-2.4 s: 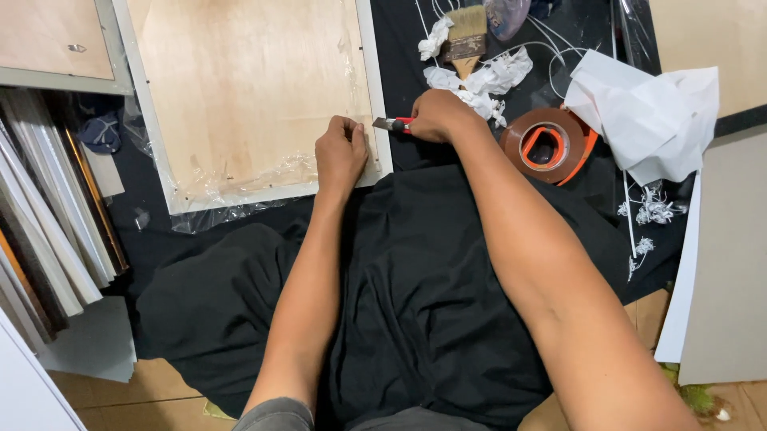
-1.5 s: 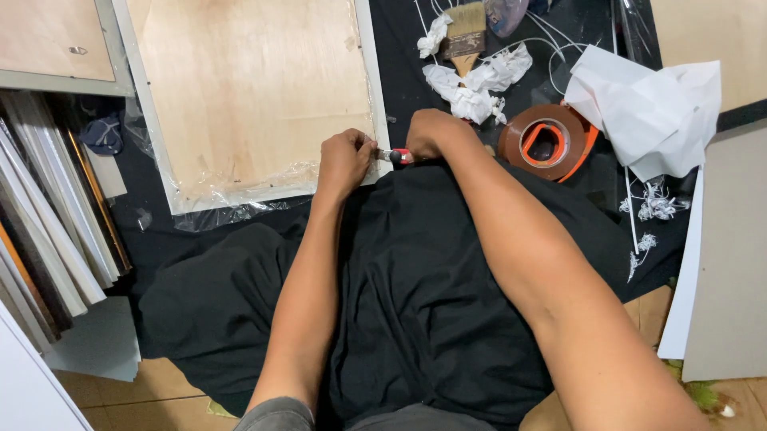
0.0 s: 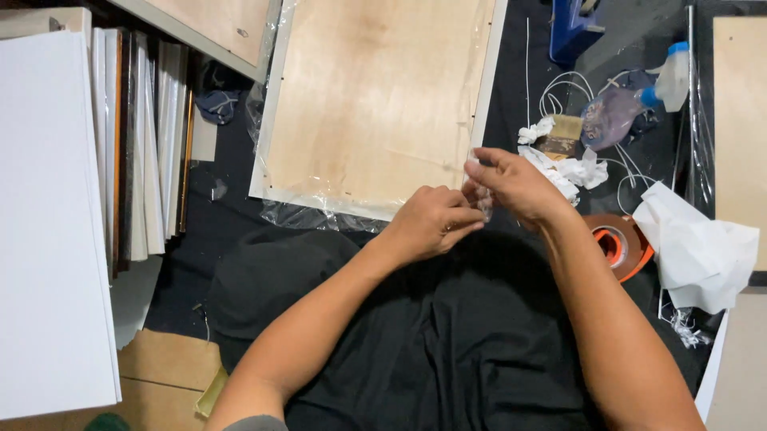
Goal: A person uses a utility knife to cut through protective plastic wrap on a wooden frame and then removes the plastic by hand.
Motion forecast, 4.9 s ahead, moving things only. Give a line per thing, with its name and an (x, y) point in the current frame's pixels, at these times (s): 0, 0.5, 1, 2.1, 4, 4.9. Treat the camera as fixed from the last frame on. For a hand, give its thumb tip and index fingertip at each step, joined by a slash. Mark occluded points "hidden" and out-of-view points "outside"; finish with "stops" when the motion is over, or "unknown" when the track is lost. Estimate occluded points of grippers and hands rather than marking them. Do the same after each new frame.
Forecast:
white picture frame with plywood back: (381, 102) (399, 96) (395, 87) (398, 86) (398, 86) (394, 108)
clear plastic wrap: (366, 206) (413, 180) (467, 167) (472, 155) hidden outside
left hand: (479, 223)/(481, 218) (302, 109)/(288, 109) (317, 121)/(285, 124) (511, 262)/(480, 258) (333, 76)/(327, 59) (315, 103)/(278, 91)
right hand: (468, 163)/(479, 156) (611, 239)/(581, 238) (646, 148)/(636, 137) (501, 175)/(489, 164) unknown

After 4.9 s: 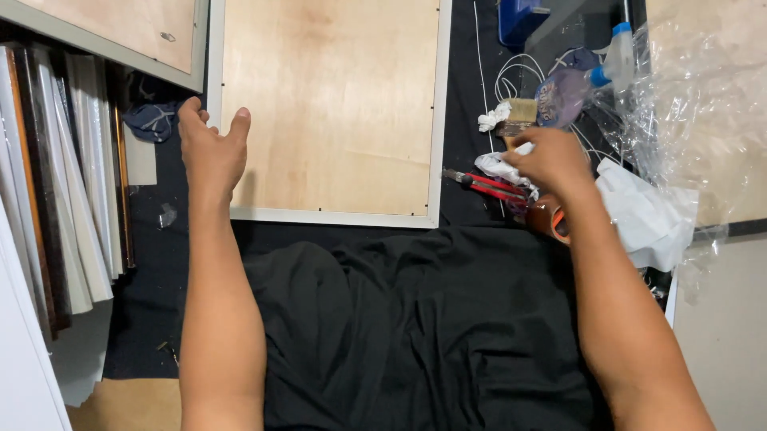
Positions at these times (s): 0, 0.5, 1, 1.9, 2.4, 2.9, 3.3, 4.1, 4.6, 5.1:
white picture frame with plywood back: (330, 110) (325, 111) (327, 111) (339, 92) (335, 88) (340, 85) (348, 85) (355, 112) (361, 110) (357, 102)
red utility knife: (487, 184) (487, 184) (487, 184) (479, 178) (494, 185) (497, 150) (527, 180) stops
white paper sheet: (650, 218) (650, 218) (650, 218) (650, 218) (650, 218) (650, 218) (650, 218) (650, 218) (650, 218) (706, 199)
left hand: (240, 113)/(194, 103) (250, 112)/(201, 100) (248, 117)/(201, 109) (242, 140)/(201, 141) (246, 142)/(203, 141) (249, 145)/(213, 151) (260, 153)/(225, 160) (258, 153)/(225, 156) (298, 164)/(253, 160) (305, 167)/(265, 163)
right hand: (509, 158)/(520, 151) (444, 176)/(448, 178) (446, 179)/(447, 179) (477, 163)/(485, 157) (485, 180)/(505, 169) (455, 176)/(468, 187) (450, 184)/(470, 193) (447, 209)/(479, 181) (586, 125)/(595, 118) (680, 236)/(686, 203)

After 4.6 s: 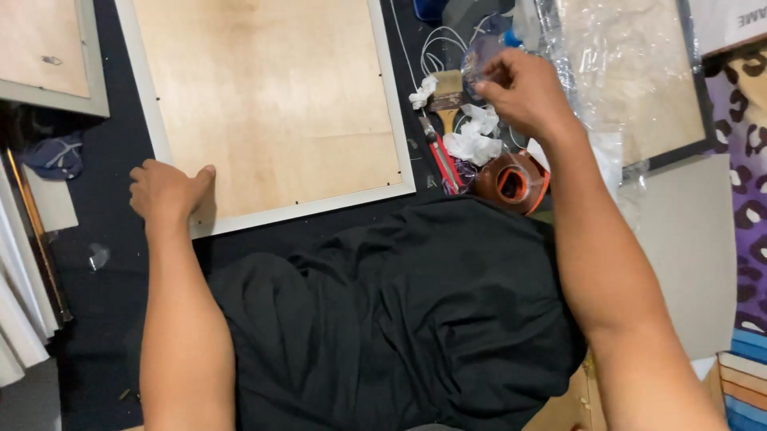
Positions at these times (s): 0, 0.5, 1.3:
white paper sheet: (603, 162) (579, 144) (574, 148)
left hand: (210, 170)/(154, 173) (219, 172)/(169, 175) (221, 170)/(170, 173)
right hand: (480, 93)/(486, 86) (567, 179)/(567, 152) (591, 126)/(588, 125)

